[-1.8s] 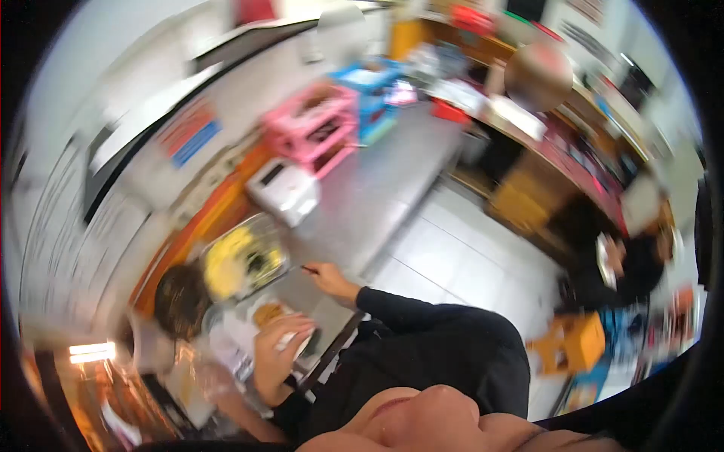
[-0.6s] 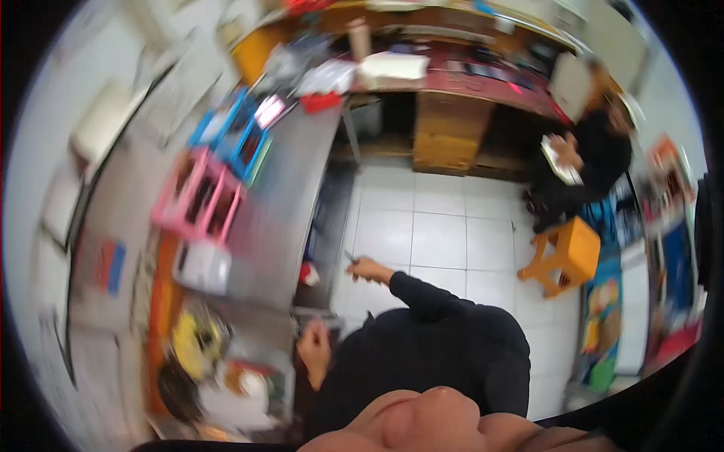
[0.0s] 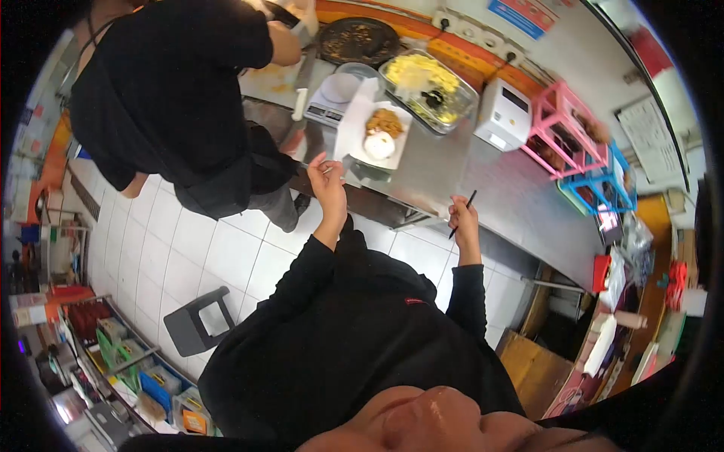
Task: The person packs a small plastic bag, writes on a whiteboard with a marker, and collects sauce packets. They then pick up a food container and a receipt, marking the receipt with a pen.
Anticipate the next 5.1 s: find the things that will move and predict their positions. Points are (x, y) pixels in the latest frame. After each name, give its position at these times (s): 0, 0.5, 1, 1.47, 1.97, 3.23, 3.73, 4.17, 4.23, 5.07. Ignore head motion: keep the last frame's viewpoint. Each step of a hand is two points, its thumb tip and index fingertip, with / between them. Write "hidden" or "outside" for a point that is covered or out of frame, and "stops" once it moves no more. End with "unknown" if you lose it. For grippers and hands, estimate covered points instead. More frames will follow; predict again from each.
black pen: (464, 211) (446, 188) (478, 256) (472, 201) (482, 230) (489, 254) (450, 206) (433, 182) stops
paper food box with rice and chicken: (380, 137) (380, 137) (389, 140) (390, 147) (384, 144) (390, 147) (390, 144) (389, 137) stops
receipt with pink highlights: hidden hidden (252, 22) (252, 22) (252, 22) (252, 22) (252, 22) (252, 22) (252, 22) (383, 26)
left hand: (337, 163)/(324, 154) (346, 128)/(335, 115) (359, 129)/(376, 108) (325, 153)/(319, 147) (360, 168)/(360, 159) (319, 139)/(326, 134) (345, 148)/(349, 139) (297, 114)/(298, 107) (286, 105)/(290, 97) (338, 107)/(328, 104)
right hand: (456, 198)/(454, 199) (432, 187)/(433, 184) (469, 250)/(466, 248) (459, 196)/(459, 196) (473, 229)/(470, 229) (476, 254)/(474, 250) (447, 190)/(440, 190) (434, 186)/(439, 184) stops

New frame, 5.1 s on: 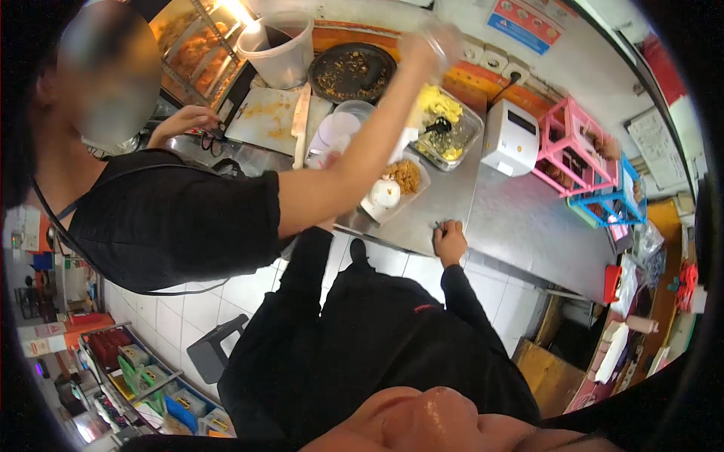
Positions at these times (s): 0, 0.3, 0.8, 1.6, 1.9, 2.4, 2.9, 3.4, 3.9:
black pen: (439, 227) (453, 230) (531, 273) hidden hidden hidden (526, 231) (547, 234) (540, 241)
paper food box with rice and chicken: (393, 186) (393, 186) (393, 186) (368, 181) (371, 184) (397, 188) (505, 230) (526, 233) (519, 231)
receipt with pink highlights: (359, 184) (447, 241) (561, 399) (293, 149) (324, 71) (537, 152) (629, 287) (628, 306) (644, 275)
left hand: (337, 160)/(327, 156) (413, 211)/(385, 188) (460, 284)/(445, 237) (391, 220)/(385, 159) (381, 183)/(378, 129) (478, 221)/(477, 160) (564, 283)/(569, 238) (571, 306)/(569, 256) (594, 290)/(576, 229)
right hand: (439, 229)/(445, 228) (434, 228)/(426, 219) (509, 245)/(510, 240) (415, 172)/(421, 165) (421, 178)/(428, 165) (432, 194)/(432, 186) (523, 234)/(523, 233) (543, 231)/(542, 234) (536, 238)/(533, 245)

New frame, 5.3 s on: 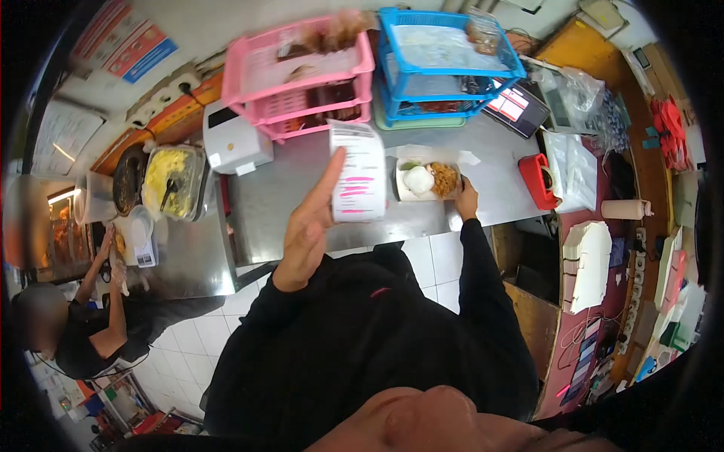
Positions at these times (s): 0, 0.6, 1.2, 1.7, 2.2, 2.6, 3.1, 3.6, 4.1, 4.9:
black pen: (462, 184) (475, 132) (472, 208) (488, 202) hidden hidden hidden hidden hidden hidden
paper food box with rice and chicken: (428, 179) (463, 168) (463, 168) (437, 172) (440, 165) (431, 168) hidden hidden hidden hidden
receipt with pink highlights: (358, 173) (375, 164) (426, 186) (477, 193) (448, 197) (448, 197) hidden hidden hidden hidden
left hand: (309, 226)/(340, 156) (384, 207)/(364, 148) (402, 234)/(414, 171) (452, 195)/(460, 173) (459, 189)/(461, 178) (404, 263)/(395, 252) (401, 371)/(403, 369) (374, 441)/(371, 440) (408, 427)/(412, 424) outside
right hand: (459, 180)/(460, 176) (453, 143)/(443, 143) (444, 209)/(442, 173) (483, 201)/(492, 190) (502, 174)/(504, 164) (542, 152)/(542, 154) (333, 403)/(333, 399) (317, 405)/(317, 400) outside outside

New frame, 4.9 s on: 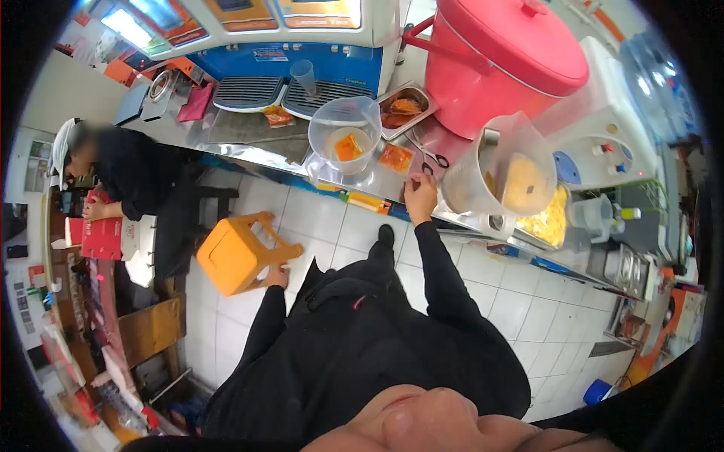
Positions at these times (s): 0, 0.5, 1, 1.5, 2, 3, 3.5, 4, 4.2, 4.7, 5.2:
orange sauce packet: (396, 157) (390, 156) (399, 162) (372, 184) (342, 205) (402, 177) (401, 172) (401, 172) (401, 172) (401, 172) hidden
orange sauce packet: (405, 106) (405, 106) (405, 106) (405, 106) (405, 106) (406, 94) (406, 88) (405, 97) (410, 97) (245, 293) (197, 393)
left hand: (291, 271)/(288, 265) (331, 296)/(329, 292) (352, 229)/(352, 216) (345, 188)/(350, 181) (297, 204)/(309, 184) (392, 177)/(393, 173) (352, 214)/(357, 209) (296, 252)/(304, 247) (291, 264)/(297, 260) (242, 321)/(239, 306) (189, 416)/(192, 412)
right hand: (410, 180)/(414, 177) (395, 159)/(403, 145) (401, 165)/(413, 144) (377, 186)/(383, 135) (360, 206)/(352, 211) (400, 98)/(408, 96) (415, 77)/(417, 77) (417, 86)/(419, 86) (421, 87)/(423, 86) (215, 296)/(217, 291) (186, 408)/(183, 405)

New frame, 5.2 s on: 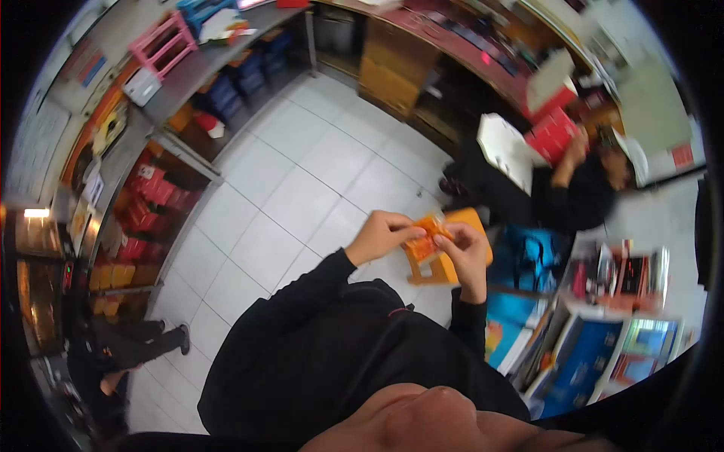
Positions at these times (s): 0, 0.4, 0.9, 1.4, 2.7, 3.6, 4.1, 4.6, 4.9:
receipt with pink highlights: hidden (247, 32) (247, 32) (247, 32) outside outside stops
orange sauce packet: (425, 238) (366, 114) (252, 28) (235, 26) hidden hidden hidden hidden hidden
left hand: (421, 231)/(418, 231) (340, 98)/(345, 99) (276, 111)/(270, 116) (255, 52)/(254, 63) outside outside stops
right hand: (437, 236)/(439, 228) (358, 106)/(361, 101) (243, 14)/(245, 12) (291, 61)/(289, 66) outside outside outside outside outside

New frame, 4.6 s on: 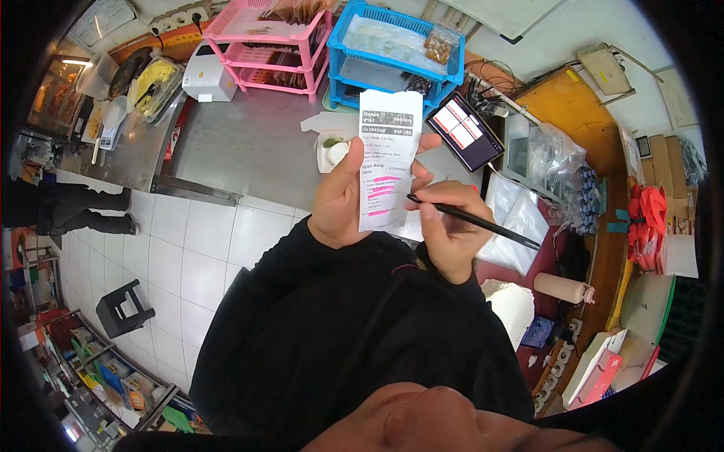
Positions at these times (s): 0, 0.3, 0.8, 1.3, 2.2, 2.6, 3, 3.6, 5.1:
black pen: (473, 220) (460, 213) (466, 206) (471, 202) (467, 202) (464, 204) (484, 205) (451, 217) (470, 190)
receipt with pink highlights: (387, 160) (386, 158) (394, 154) (400, 149) (392, 144) (385, 144) (379, 144) (379, 145) (375, 141)
left hand: (347, 135)/(409, 118) (346, 130)/(409, 117) (359, 122)/(420, 111) (368, 116)/(425, 105) (360, 113)/(416, 101) (353, 114)/(407, 99) (342, 114)/(397, 97) (339, 115)/(398, 97) (339, 107)/(400, 92)
right hand: (426, 204)/(429, 191) (407, 196)/(410, 186) (413, 191)/(418, 179) (420, 186)/(425, 174) (417, 185)/(422, 178) (415, 187)/(418, 179) (444, 187)/(448, 180) (402, 198)/(406, 189) (472, 191)/(479, 190)

